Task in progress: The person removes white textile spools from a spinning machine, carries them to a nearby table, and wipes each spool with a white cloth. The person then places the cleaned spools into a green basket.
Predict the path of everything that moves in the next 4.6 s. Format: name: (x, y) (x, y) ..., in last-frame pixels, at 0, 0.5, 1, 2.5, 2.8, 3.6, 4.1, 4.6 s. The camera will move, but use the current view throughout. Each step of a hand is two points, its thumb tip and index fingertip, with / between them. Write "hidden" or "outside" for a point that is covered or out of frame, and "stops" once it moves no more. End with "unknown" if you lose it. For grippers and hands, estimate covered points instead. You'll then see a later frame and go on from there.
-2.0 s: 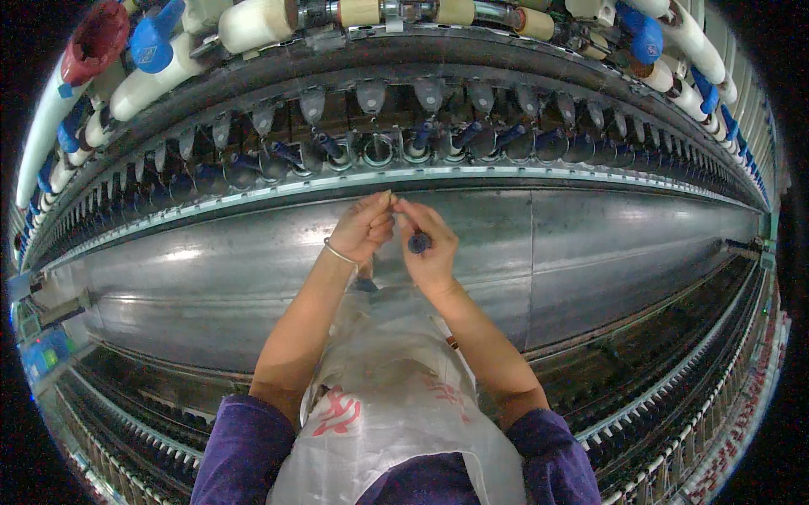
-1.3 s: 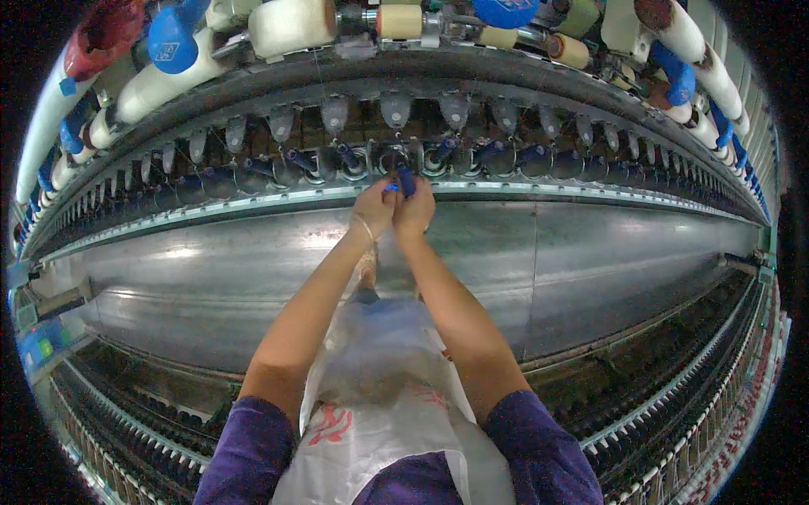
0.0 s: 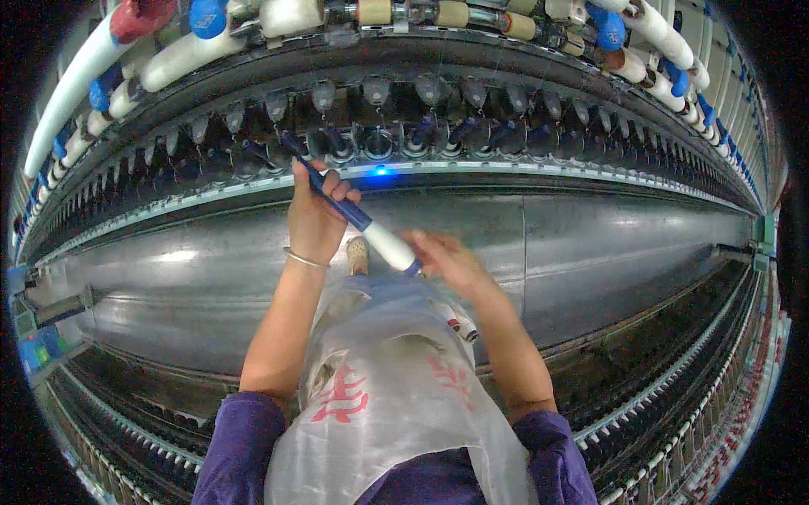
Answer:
blue bobbin with white yarn: (358, 217) (358, 216) (369, 204) (193, 247) (204, 230) (387, 128) (378, 138) hidden
left hand: (293, 164)/(321, 165) (293, 168)/(323, 157) (296, 173)/(317, 176) (174, 201)/(186, 204) (186, 194)/(199, 197) (392, 130)/(378, 125) (350, 123)/(348, 108) (369, 57)/(371, 62)
right hand: (412, 231)/(397, 232) (421, 244)/(415, 229) (421, 230)/(422, 231) (397, 162)/(402, 162) (399, 155)/(399, 160) (361, 37)/(358, 36) (393, 126)/(397, 131) outside

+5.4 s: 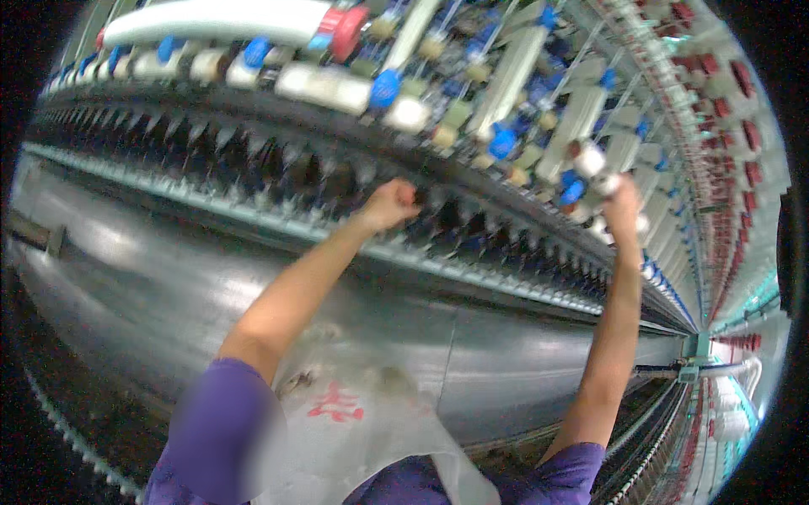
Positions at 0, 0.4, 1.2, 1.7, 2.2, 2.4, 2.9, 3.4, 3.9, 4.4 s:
left hand: (418, 212)/(410, 194) (430, 215)/(422, 185) (258, 385)/(276, 341) outside outside outside (608, 468)/(600, 479) (653, 456)/(657, 460) (672, 410)/(673, 413) (641, 370)/(640, 367)
right hand: (613, 197)/(615, 178) (547, 210)/(545, 178) (505, 178)/(529, 154) (413, 364)/(431, 355) (402, 453)/(406, 452) (406, 456)/(408, 454) (479, 444)/(475, 443) (561, 419)/(557, 419) (588, 412)/(585, 412) (599, 411)/(598, 412)

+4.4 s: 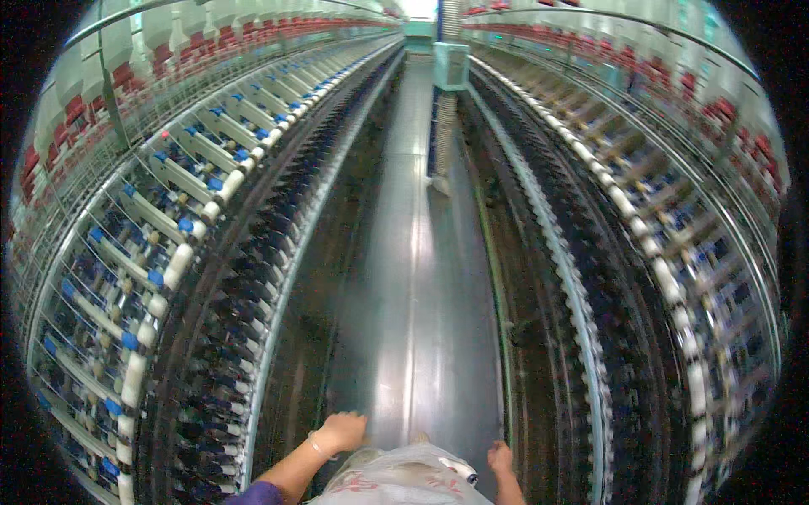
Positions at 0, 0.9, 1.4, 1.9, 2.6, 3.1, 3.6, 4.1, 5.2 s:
left hand: (370, 438)/(366, 420) (390, 219)/(389, 220) (367, 196)/(372, 202) (375, 144)/(376, 150) (393, 110)/(392, 113) (397, 97)/(397, 100) (422, 64)/(422, 63) (455, 40)/(455, 35) (458, 37)/(459, 34)
right hand: (490, 446)/(492, 441) (481, 286)/(484, 287) (432, 177)/(432, 176) (412, 161)/(412, 162) (441, 135)/(443, 136) (438, 102)/(439, 103) (449, 57)/(449, 58) (464, 46)/(466, 45) (456, 42)/(462, 42)

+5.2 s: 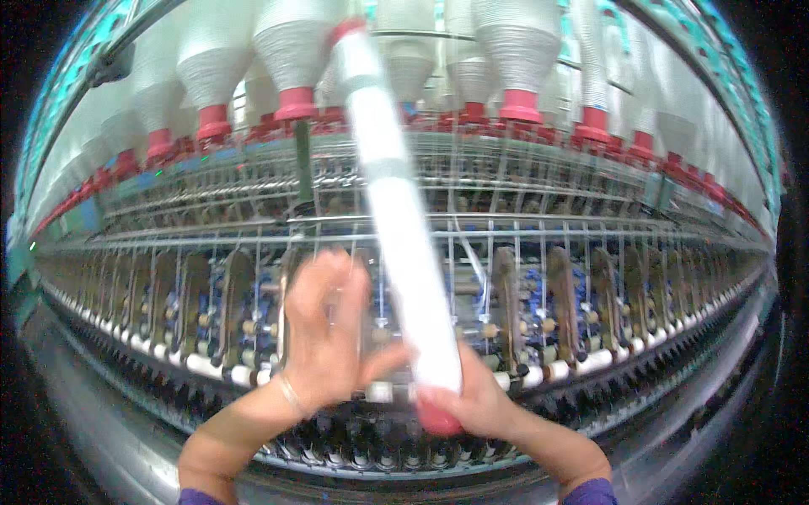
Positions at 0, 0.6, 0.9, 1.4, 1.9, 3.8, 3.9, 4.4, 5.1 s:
thin white spool with red ends: (398, 234) (160, 308) (156, 283) (181, 308) (184, 337) (204, 336) stops
full white spool with red ends: hidden hidden hidden (489, 282) (427, 13) (448, 31) stops
white roving strand: hidden hidden hidden hidden hidden hidden (420, 225) (395, 238) (397, 264)
left hand: (409, 320)/(399, 264) (250, 305)/(246, 255) (216, 279)/(215, 238) (241, 302)/(236, 274) (236, 323)/(233, 325) (407, 135)/(405, 133) (418, 219)/(416, 213) (381, 258)/(376, 261) (412, 275)/(401, 287)

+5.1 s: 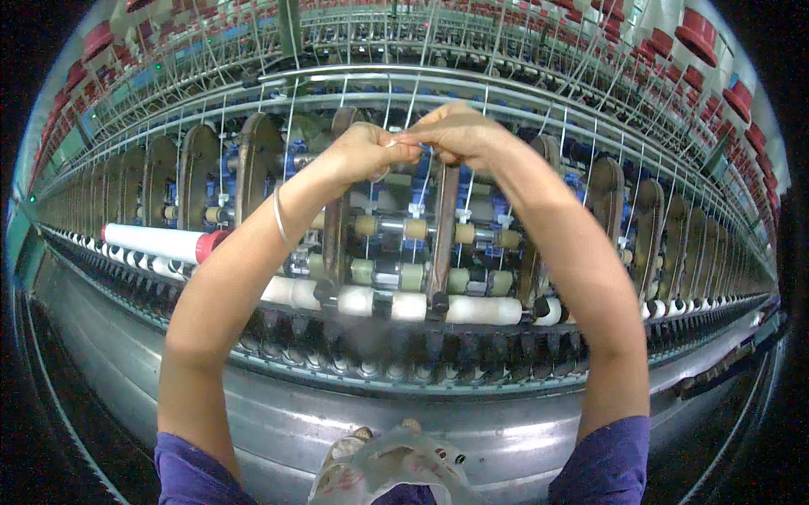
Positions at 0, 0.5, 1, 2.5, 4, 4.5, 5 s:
thin white spool with red ends: hidden hidden hidden hidden (682, 232) (479, 207) (476, 277)
white roving strand: (398, 139) (367, 193) (353, 191) hidden hidden hidden hidden
left hand: (417, 156)/(402, 170) (325, 227)/(318, 225) (312, 144)/(321, 147) (353, 385)/(359, 376) (656, 136)/(637, 122) (491, 238)/(501, 191) (602, 281)/(602, 219)
right hand: (402, 140)/(413, 145) (417, 165)/(417, 166) (413, 189)/(416, 191) (666, 163)/(654, 153) (666, 320)/(659, 277) unknown

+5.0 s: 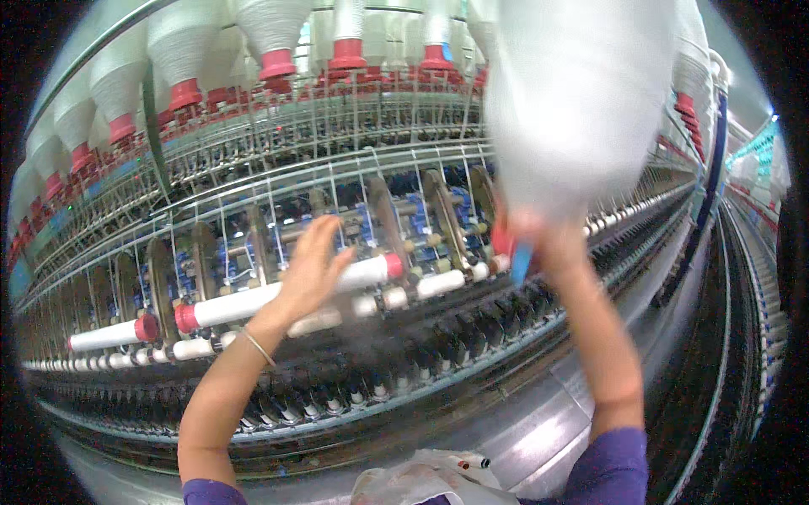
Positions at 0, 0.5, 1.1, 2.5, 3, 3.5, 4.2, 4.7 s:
full white spool with red ends: (575, 114) (423, 184) (389, 7) hidden (390, 61) hidden hidden hidden
white roving strand: hidden hidden hidden (364, 129) (380, 152) (381, 174) (394, 201) (382, 235)
left hand: (351, 255)/(338, 219) (371, 207)/(359, 195) (362, 229)/(352, 218) (372, 137)/(363, 140) (376, 175)/(367, 179) (386, 193)/(372, 194) (410, 208)/(403, 221) (364, 232)/(361, 232)
right hand: (505, 216)/(506, 192) (450, 262)/(447, 250) (374, 56)/(390, 48) (358, 105)/(352, 115) (377, 81)/(379, 90) (384, 135)/(388, 133) (401, 200)/(404, 208) (394, 216)/(396, 219)

